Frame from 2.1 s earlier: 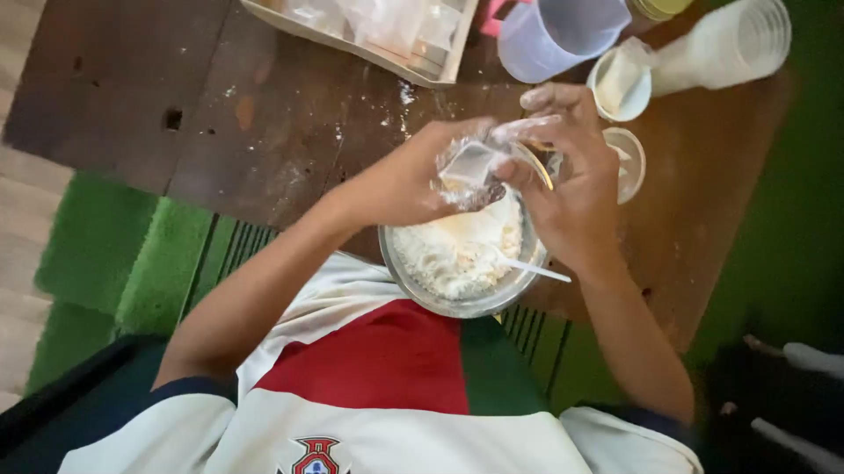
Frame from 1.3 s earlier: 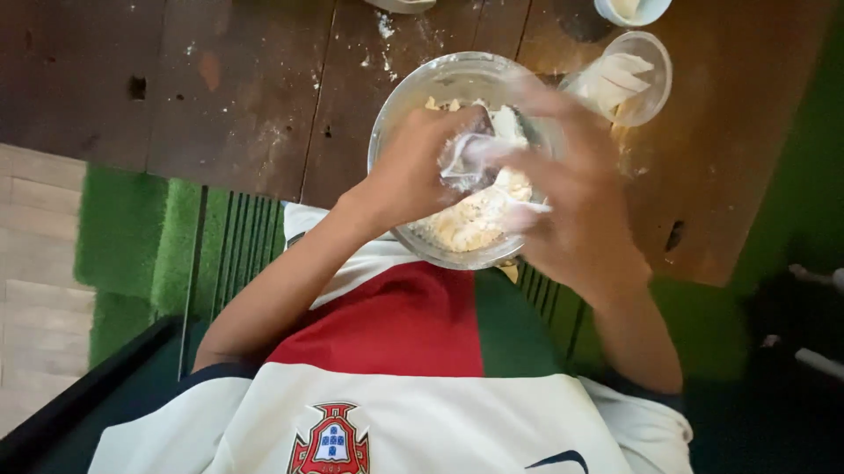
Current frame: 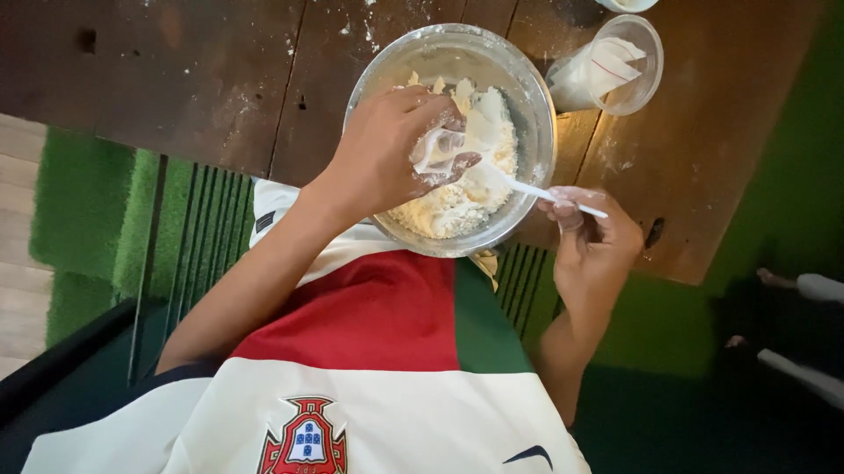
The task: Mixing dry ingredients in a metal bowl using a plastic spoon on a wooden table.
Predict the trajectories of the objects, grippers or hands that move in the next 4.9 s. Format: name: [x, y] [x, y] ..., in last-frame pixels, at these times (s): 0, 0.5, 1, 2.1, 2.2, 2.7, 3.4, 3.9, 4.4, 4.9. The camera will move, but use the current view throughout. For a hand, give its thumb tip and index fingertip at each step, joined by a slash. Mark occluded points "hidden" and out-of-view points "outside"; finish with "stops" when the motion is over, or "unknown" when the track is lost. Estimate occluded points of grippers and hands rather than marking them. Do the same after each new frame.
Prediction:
white plastic spoon: [534, 191] [582, 177] [531, 191] [517, 172] [517, 173] [573, 167] [477, 198] [526, 159] [506, 163] [540, 156]
small clear plastic bag: [439, 154] [440, 159] [449, 161] [442, 148] [442, 148] [440, 144] [440, 153] [433, 139] stops
left hand: [475, 158]/[448, 128] [463, 165]/[452, 133] [461, 181]/[454, 133] [445, 165]/[442, 126] [449, 166]/[446, 126] [447, 161]/[438, 123] [451, 169]/[442, 129] [452, 157]/[439, 118] [453, 143]/[441, 117] [467, 143]/[447, 121]
right hand: [564, 198]/[552, 197] [635, 181]/[617, 181] [580, 202]/[566, 205] [554, 172]/[538, 177] [550, 173]/[535, 177] [650, 184]/[625, 178] [508, 223]/[487, 225] [568, 179]/[553, 167] [535, 161]/[514, 166] [598, 166]/[575, 159]

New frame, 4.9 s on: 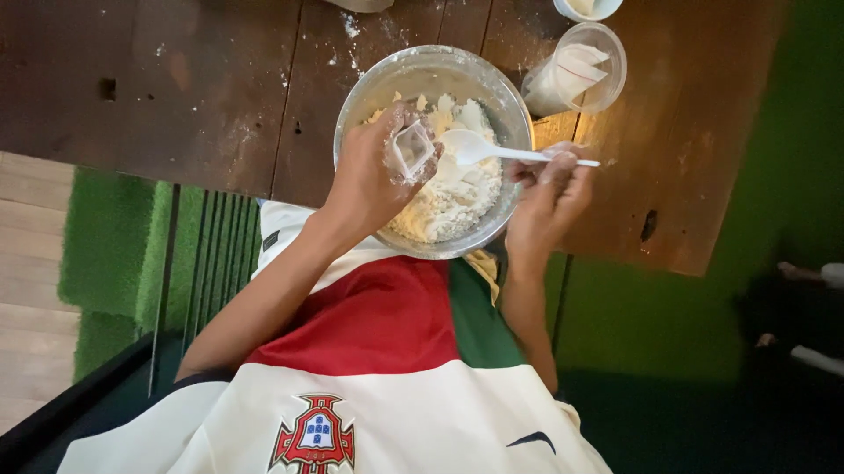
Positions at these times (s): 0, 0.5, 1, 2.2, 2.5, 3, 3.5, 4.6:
white plastic spoon: [517, 154] [528, 152] [508, 184] [502, 136] [513, 140] [474, 172] [509, 153] [520, 141]
small clear plastic bag: [413, 149] [417, 154] [404, 153] [387, 130] [411, 137] [415, 155] [401, 140] [407, 141]
left hand: [443, 145]/[423, 127] [435, 164]/[419, 138] [431, 163]/[417, 138] [409, 122]/[392, 118] [423, 144]/[406, 120] [407, 171]/[410, 122] [420, 147]/[406, 126] [424, 152]/[407, 113]
right hand: [571, 158]/[550, 154] [599, 163]/[579, 157] [552, 225]/[530, 217] [559, 144]/[538, 136] [570, 157]/[554, 147] [514, 192]/[499, 188] [558, 175]/[542, 167] [584, 148]/[566, 144]

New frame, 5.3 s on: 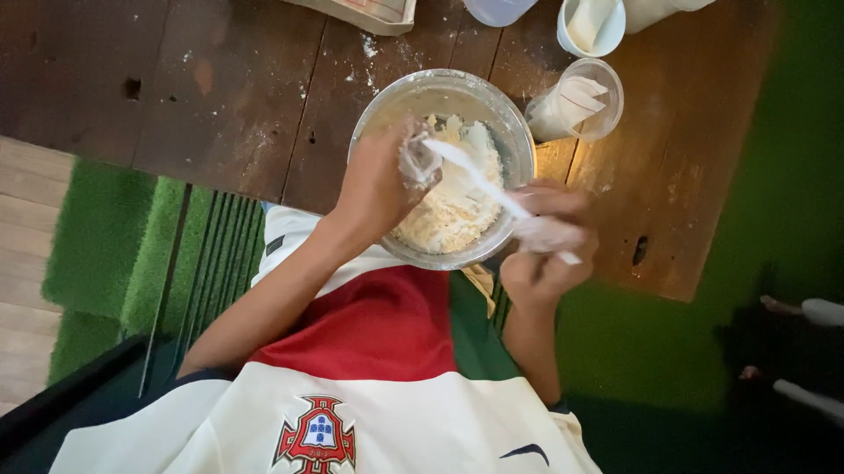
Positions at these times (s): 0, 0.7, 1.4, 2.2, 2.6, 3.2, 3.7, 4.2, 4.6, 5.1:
white plastic spoon: [498, 195] [468, 150] [531, 157] [459, 198] [546, 193] [496, 162] [543, 163] [502, 180] [466, 198] [496, 140]
small clear plastic bag: [419, 161] [396, 143] [414, 153] [421, 169] [423, 169] [421, 165] [422, 166] [418, 170] [423, 172] [411, 154]
left hand: [439, 174]/[426, 138] [425, 134]/[409, 127] [434, 149]/[419, 139] [440, 183]/[431, 146] [443, 180]/[429, 157] [442, 176]/[427, 152] [444, 176]/[427, 157] [444, 179]/[431, 146] [439, 190]/[430, 150] [438, 151]/[423, 141]
right hand: [537, 225]/[527, 227] [492, 147]/[480, 150] [589, 173]/[569, 166] [491, 208]/[466, 230] [582, 213]/[570, 215] [524, 160]/[518, 156] [599, 168]/[580, 162] [553, 193]/[533, 190] [490, 211]/[469, 228] [540, 149]/[522, 140]

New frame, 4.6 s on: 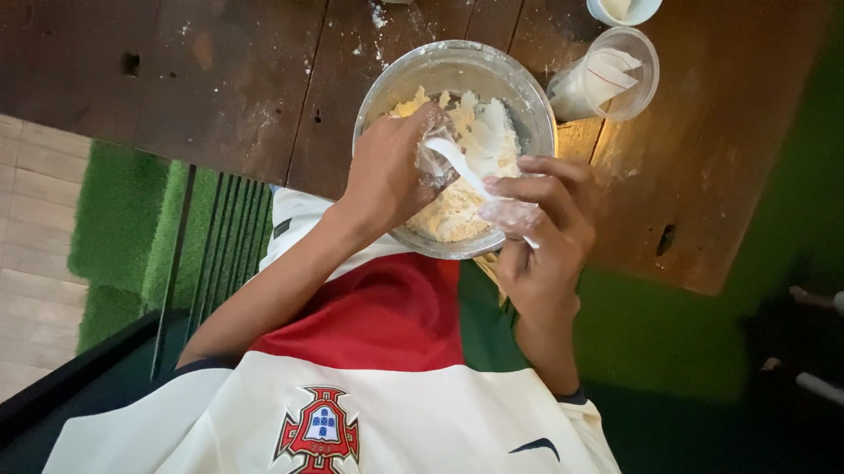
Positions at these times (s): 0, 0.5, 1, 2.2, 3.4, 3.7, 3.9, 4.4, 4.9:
white plastic spoon: [477, 186] [513, 121] [484, 126] [491, 171] [528, 123] [529, 138] [507, 149] [490, 174] [480, 117]
small clear plastic bag: [434, 155] [420, 136] [407, 131] [430, 139] [419, 129] [427, 132] [428, 143] [425, 143] [387, 118]
left hand: [450, 174]/[442, 131] [449, 133]/[433, 121] [441, 129]/[418, 127] [442, 152]/[425, 113] [440, 138]/[424, 110] [441, 146]/[425, 116] [440, 155]/[425, 112] [445, 155]/[425, 118] [423, 110]/[405, 102]
right hand: [503, 202]/[481, 219] [562, 132]/[543, 121] [514, 117]/[498, 126] [529, 205]/[519, 212] [588, 145]/[574, 133] [589, 168]/[582, 158] [565, 168]/[551, 168] [518, 203]/[517, 212] [511, 121]/[499, 122]

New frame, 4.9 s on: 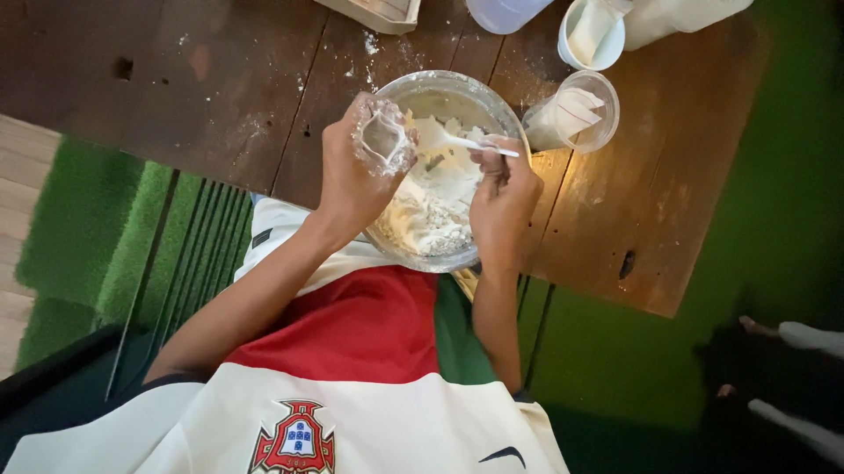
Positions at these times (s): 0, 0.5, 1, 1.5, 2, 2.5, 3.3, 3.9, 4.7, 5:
white plastic spoon: [466, 142] [494, 149] [511, 165] [468, 184] [511, 158] [467, 150] [490, 183] [483, 153] [472, 150] [498, 155]
small clear plastic bag: [382, 137] [397, 146] [415, 151] [413, 159] [404, 145] [394, 142] [413, 160] [399, 164] [395, 155] [389, 151]
left hand: [415, 132]/[400, 123] [427, 141]/[413, 127] [430, 161]/[415, 139] [429, 168]/[412, 135] [429, 150]/[413, 135] [424, 140]/[407, 129] [427, 174]/[410, 139] [435, 165]/[420, 150] [429, 160]/[406, 141] [424, 150]/[399, 138]
right hand: [494, 147]/[483, 147] [549, 161]/[529, 151] [564, 195]/[547, 185] [511, 210]/[489, 210] [536, 177]/[531, 168] [500, 149]/[482, 153] [532, 205]/[532, 196] [524, 166]/[502, 169] [512, 151]/[490, 150] [553, 170]/[534, 159]

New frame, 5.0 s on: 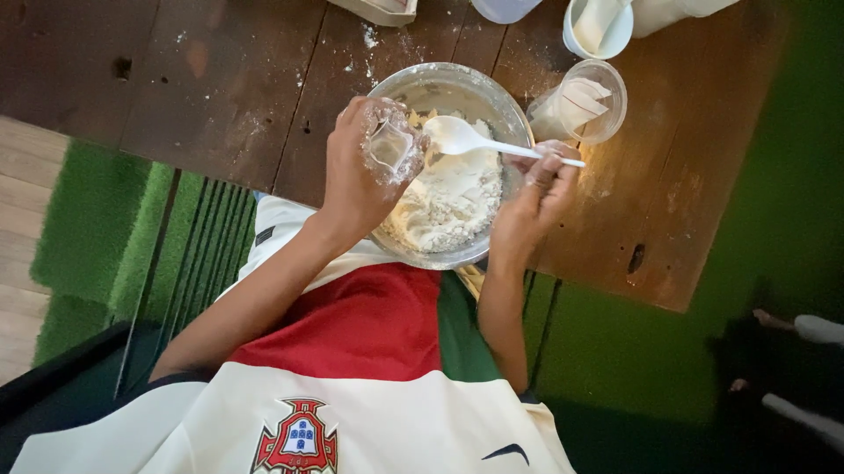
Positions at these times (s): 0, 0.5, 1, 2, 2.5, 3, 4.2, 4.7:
white plastic spoon: [501, 147] [507, 176] [456, 198] [474, 150] [516, 155] [480, 178] [514, 140] [501, 145]
small clear plastic bag: [389, 146] [412, 155] [413, 163] [394, 141] [409, 146] [415, 157] [400, 151] [400, 151]
left hand: [425, 145]/[399, 133] [420, 178]/[413, 136] [421, 180]/[410, 139] [418, 149]/[401, 105] [425, 164]/[413, 117] [401, 172]/[408, 133] [428, 146]/[416, 115] [428, 150]/[413, 114]
right hand: [558, 162]/[539, 151] [563, 209]/[549, 203] [480, 229]/[468, 234] [514, 145]/[497, 147] [564, 178]/[563, 163] [513, 201]/[506, 200] [546, 153]/[537, 141] [546, 155]/[530, 153]

